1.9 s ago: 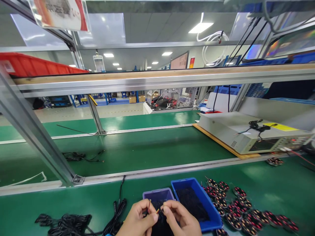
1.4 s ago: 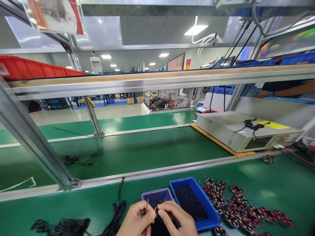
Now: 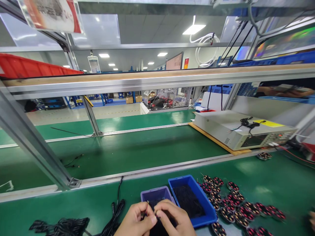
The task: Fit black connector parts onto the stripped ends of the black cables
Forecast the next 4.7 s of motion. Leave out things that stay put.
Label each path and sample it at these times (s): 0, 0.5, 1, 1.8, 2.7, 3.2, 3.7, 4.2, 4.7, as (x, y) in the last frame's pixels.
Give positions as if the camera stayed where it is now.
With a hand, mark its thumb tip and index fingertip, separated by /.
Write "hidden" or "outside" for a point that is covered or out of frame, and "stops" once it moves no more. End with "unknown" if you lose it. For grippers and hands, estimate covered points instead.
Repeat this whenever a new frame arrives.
left hand: (158, 212)/(152, 220) (157, 209)/(150, 217) (156, 207)/(150, 218) (156, 207)/(150, 217) (153, 205)/(153, 212) unknown
right hand: (156, 208)/(154, 214) (159, 205)/(156, 205) (160, 207)/(157, 205) (159, 208)/(153, 208) (161, 210)/(156, 204) (242, 192)/(237, 183) (168, 205)/(166, 203) (166, 206)/(160, 210) (165, 207)/(160, 212)

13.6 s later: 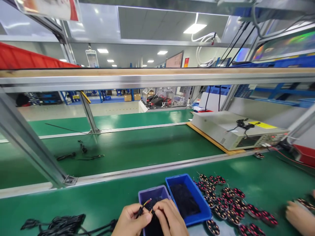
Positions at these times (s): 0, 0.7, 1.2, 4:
small black connector part: (153, 210) (154, 211) hidden (148, 214)
left hand: (152, 209)/(147, 219) (150, 212)/(146, 222) (148, 207)/(144, 217) (149, 216)/(146, 223)

